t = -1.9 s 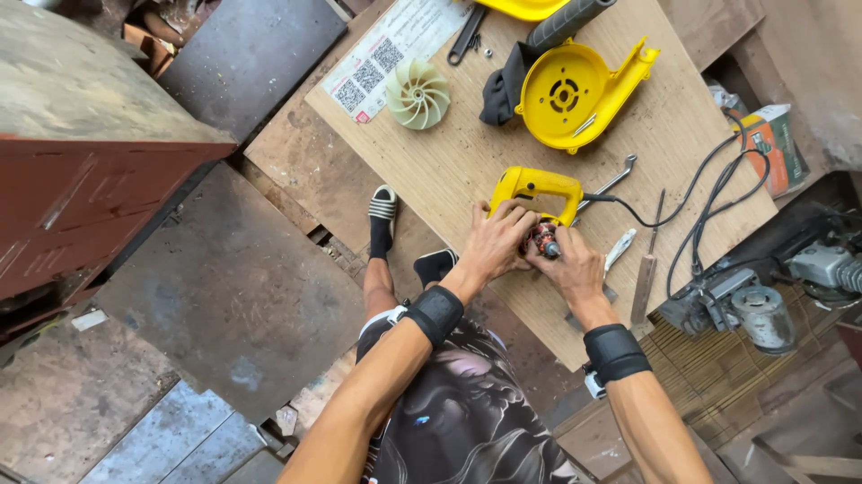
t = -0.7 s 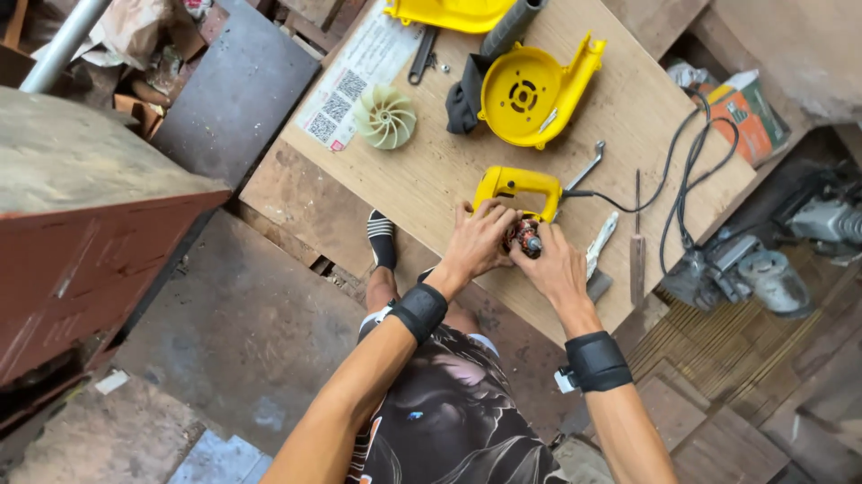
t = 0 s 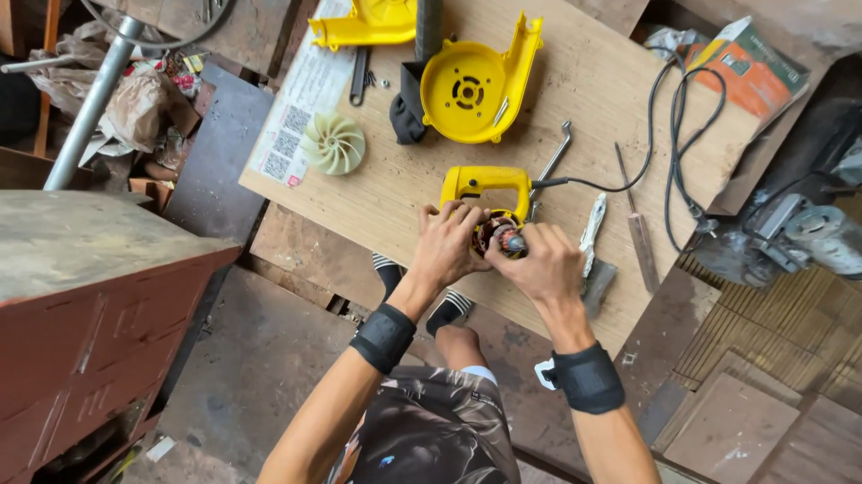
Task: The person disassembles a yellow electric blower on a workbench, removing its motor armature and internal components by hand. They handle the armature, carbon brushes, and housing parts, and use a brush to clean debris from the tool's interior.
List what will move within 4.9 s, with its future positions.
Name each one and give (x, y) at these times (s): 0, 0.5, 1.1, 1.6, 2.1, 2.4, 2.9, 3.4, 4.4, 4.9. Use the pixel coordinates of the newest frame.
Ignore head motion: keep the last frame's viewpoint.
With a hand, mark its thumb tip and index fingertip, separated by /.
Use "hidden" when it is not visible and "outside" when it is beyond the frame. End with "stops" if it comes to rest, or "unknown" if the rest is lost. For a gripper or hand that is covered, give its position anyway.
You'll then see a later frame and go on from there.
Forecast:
copper-wound motor armature: (508, 239) (545, 263) (536, 273) (534, 263) (524, 254) (514, 252) stops
yellow motor housing with handle: (486, 200) (467, 199) (476, 206) (468, 207) (465, 218) (465, 218) (465, 218) (467, 211) stops
white-handled paintbrush: (591, 234) (591, 234) (591, 234) (591, 234) (591, 234) (591, 234) (541, 244) (487, 224) (523, 221) (514, 237)
left hand: (496, 265)/(485, 211) (482, 254)/(473, 205) (487, 231)/(490, 214) (475, 232)/(477, 211) (459, 272)/(455, 247) (460, 284)/(461, 268) (489, 272)/(469, 217) (489, 262)/(474, 210) stops
right hand: (496, 244)/(519, 239) (539, 268)/(545, 267) (530, 282)/(526, 279) (519, 269)/(537, 263) (513, 272)/(536, 259) (548, 252)/(575, 242) (558, 243)/(560, 235) (482, 234)/(492, 225) (508, 230)/(516, 229) (510, 244)/(522, 235)

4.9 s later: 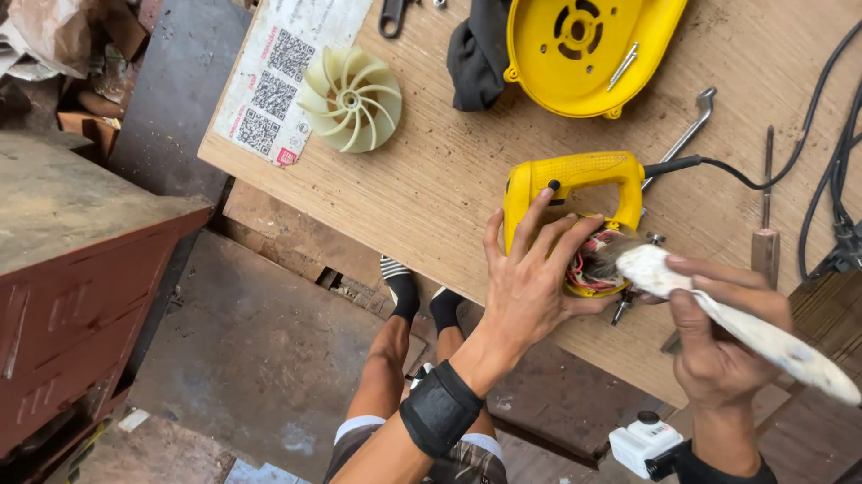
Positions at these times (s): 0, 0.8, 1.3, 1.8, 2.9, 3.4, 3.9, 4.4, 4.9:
copper-wound motor armature: (633, 285) (633, 285) (633, 285) (633, 285) (661, 310) (617, 287) (602, 283) (594, 275) (599, 274)
white-handled paintbrush: (714, 304) (660, 325) (711, 290) (691, 295) (701, 284) stops
left hand: (616, 304)/(598, 219) (604, 313)/(602, 231) (609, 309)/(603, 237) (606, 311)/(584, 237) (595, 306)/(574, 239) (596, 312)/(577, 236) stops
right hand: (672, 296)/(700, 285) (651, 306)/(673, 297) (699, 299)/(717, 279) (647, 319)/(664, 315) (728, 338)/(730, 327) (663, 310)/(665, 290) (653, 311)/(638, 286) (614, 298)/(628, 278) (647, 301)/(637, 280)

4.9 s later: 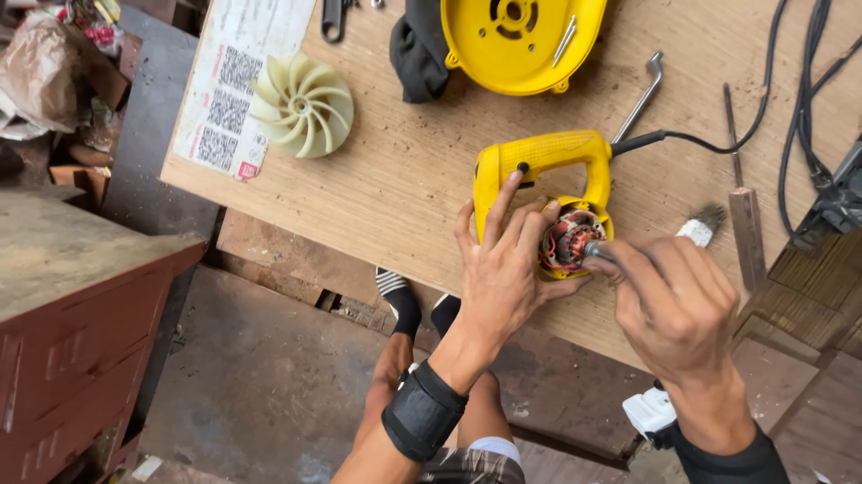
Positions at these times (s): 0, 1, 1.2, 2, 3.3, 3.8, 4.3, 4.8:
copper-wound motor armature: (576, 243) (580, 241) (580, 242) (581, 246) (607, 245) (623, 248) (679, 290) (680, 324)
yellow motor housing with handle: (545, 198) (546, 197) (545, 199) (550, 199) (569, 190) (577, 189) (671, 240) (670, 262)
left hand: (586, 283)/(556, 209) (579, 287)/(555, 204) (585, 278)/(556, 206) (574, 288)/(559, 210) (626, 155)/(602, 156) (629, 158)/(605, 158) (660, 315)/(660, 277) (653, 318)/(661, 295)
right hand: (628, 264)/(615, 244) (566, 264)/(596, 224) (566, 263)/(594, 222) (621, 283)/(613, 238) (663, 193)/(622, 197) (668, 188)/(633, 194) (653, 217)/(651, 206) (603, 309)/(609, 267)

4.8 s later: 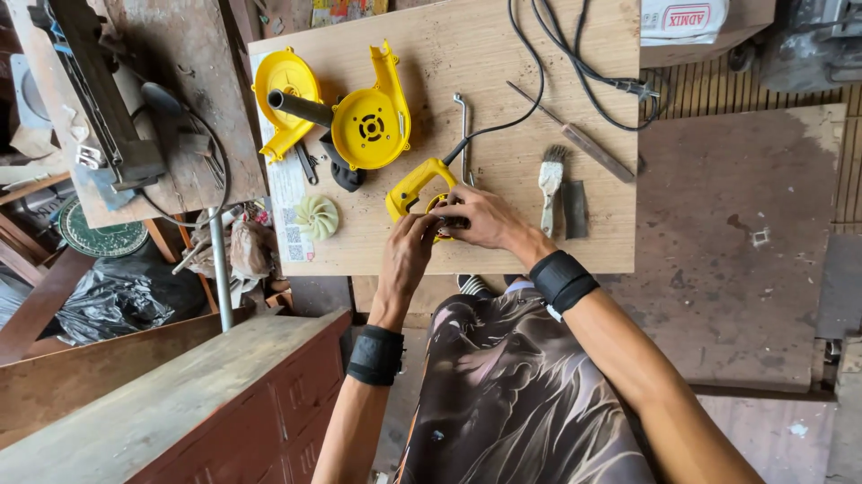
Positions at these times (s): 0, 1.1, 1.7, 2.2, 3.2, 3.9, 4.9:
copper-wound motor armature: (447, 223) (450, 225) (427, 244) (422, 242) stops
yellow motor housing with handle: (423, 198) (432, 204) (423, 214) (428, 212) (438, 212) stops
left hand: (438, 227)/(435, 215) (445, 234)/(437, 219) (454, 264)/(426, 214) stops
right hand: (444, 237)/(432, 214) (448, 240)/(450, 209) (445, 256)/(441, 221) (444, 255)/(444, 226) (441, 257)/(442, 225) (434, 249)/(439, 225) (441, 231)/(462, 234)

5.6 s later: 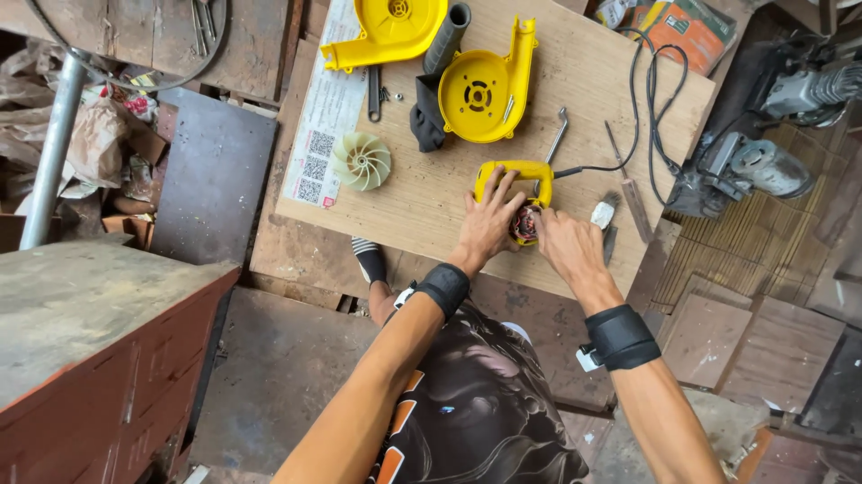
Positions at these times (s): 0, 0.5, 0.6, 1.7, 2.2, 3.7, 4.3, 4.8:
copper-wound motor armature: (531, 222) (530, 223) (530, 223) (563, 217) (545, 224) (677, 300) (682, 290) (669, 298)
yellow motor housing with handle: (515, 194) (515, 195) (513, 197) (514, 196) (513, 196) (477, 189) (479, 191) (471, 189)
left hand: (511, 251)/(522, 198) (512, 252)/(521, 198) (511, 252)/(520, 199) (513, 253)/(519, 199) (512, 254)/(519, 199) (479, 233)/(477, 240) (486, 241)/(486, 226) (480, 233)/(473, 238)
right hand: (537, 220)/(550, 225) (535, 221)/(549, 222) (538, 222)/(553, 221) (591, 224)/(591, 221) (578, 232)/(574, 229) (699, 311)/(701, 315) (707, 304)/(708, 307) (693, 310)/(695, 314)

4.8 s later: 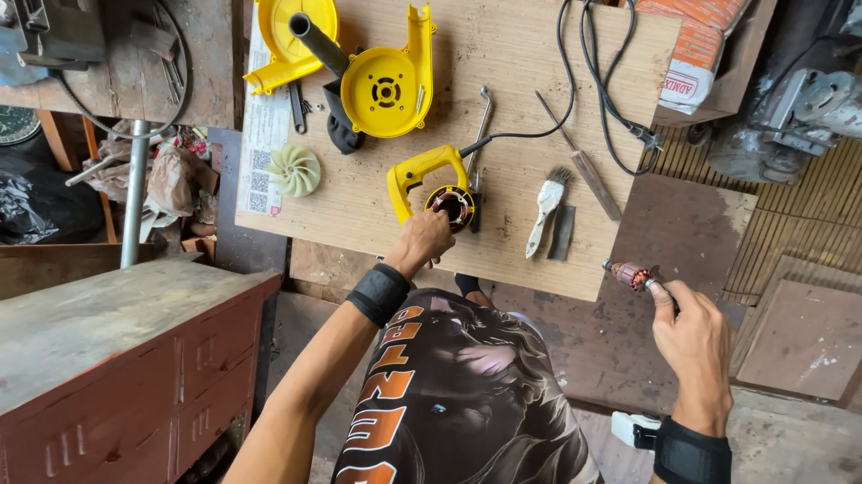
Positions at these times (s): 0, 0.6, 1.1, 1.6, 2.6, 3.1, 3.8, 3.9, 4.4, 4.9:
copper-wound motor armature: (630, 276) (626, 273) (624, 255) (533, 245) (449, 266) (458, 259) (449, 262) (449, 259) (458, 249) (455, 249)
yellow motor housing with handle: (431, 188) (430, 192) (430, 195) (403, 268) (403, 268) (403, 268) (416, 267) (417, 261) (427, 232) (425, 232)
left hand: (443, 229)/(435, 235) (443, 231)/(440, 229) (442, 238)/(438, 239) (470, 247)/(482, 225) (420, 239)/(429, 247) (435, 234)/(431, 242) (442, 265)/(456, 245) (439, 262)/(456, 240) (441, 254)/(456, 225) (442, 254)/(455, 224)
right hand: (657, 287)/(667, 291) (651, 284)/(664, 287) (657, 270)/(660, 271) (583, 248)/(577, 244) (467, 289)/(476, 284) (487, 288)/(482, 279) (479, 262)/(476, 252) (468, 256)/(472, 253) (483, 245)/(480, 233) (481, 249)/(475, 232)

